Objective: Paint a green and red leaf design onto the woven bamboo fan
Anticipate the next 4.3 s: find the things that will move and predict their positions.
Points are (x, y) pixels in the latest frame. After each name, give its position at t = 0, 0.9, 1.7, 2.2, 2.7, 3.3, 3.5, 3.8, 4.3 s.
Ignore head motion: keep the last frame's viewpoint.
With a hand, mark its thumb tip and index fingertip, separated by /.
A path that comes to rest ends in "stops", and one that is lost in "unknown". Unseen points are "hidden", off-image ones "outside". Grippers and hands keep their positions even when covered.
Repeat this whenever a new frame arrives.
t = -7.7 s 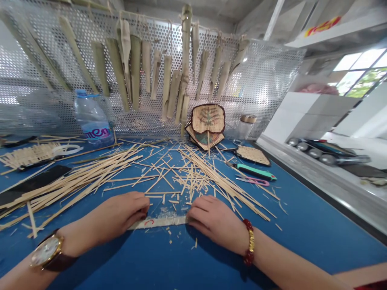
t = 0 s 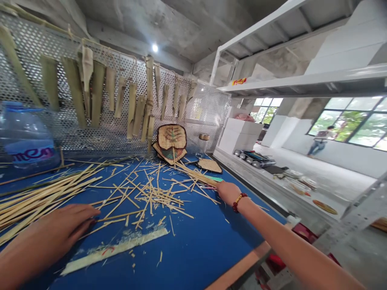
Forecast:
bundle of long bamboo strips: (42, 196) (42, 196) (42, 196) (42, 196) (8, 179) outside (1, 168) (10, 159) (13, 159)
thin greenish bamboo strip: hidden (216, 188) (152, 154) (131, 158) (119, 160) (109, 162) (109, 162) (105, 160) (99, 158)
right hand: (221, 190)/(219, 192) (234, 186)/(235, 189) (164, 157)/(162, 158) (150, 161)/(151, 160) (142, 160)/(141, 162) (136, 164)/(133, 166) (140, 160)/(138, 163) (134, 158)/(132, 160) (126, 156)/(125, 158)

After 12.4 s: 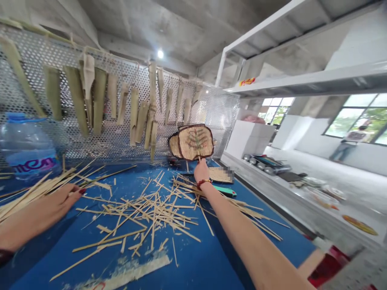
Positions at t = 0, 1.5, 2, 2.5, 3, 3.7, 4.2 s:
leaf-painted woven bamboo fans: (195, 143) (184, 145) stops
pile of short bamboo scraps: (145, 213) (145, 213) (146, 225) (159, 227) (181, 230) stops
right hand: (198, 164)/(197, 163) (201, 200)/(203, 187) (211, 188)/(210, 188) (215, 187)/(213, 188) (217, 186)/(214, 188) (209, 193)/(202, 193) (205, 192)/(198, 186)

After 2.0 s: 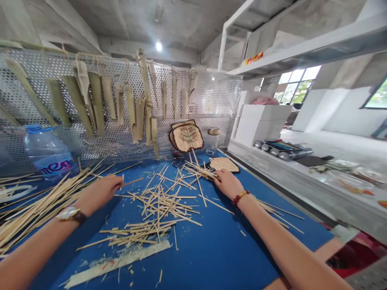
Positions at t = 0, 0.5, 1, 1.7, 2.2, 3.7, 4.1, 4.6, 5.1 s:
pile of short bamboo scraps: (151, 213) (160, 215) (174, 217) stops
right hand: (214, 177)/(214, 178) (218, 176)/(217, 177) (221, 175)/(217, 177) (211, 182)/(205, 183) (207, 182)/(200, 176) (217, 177)/(216, 178) (220, 176)/(217, 175) (220, 176)/(218, 177) (213, 179)/(208, 179)

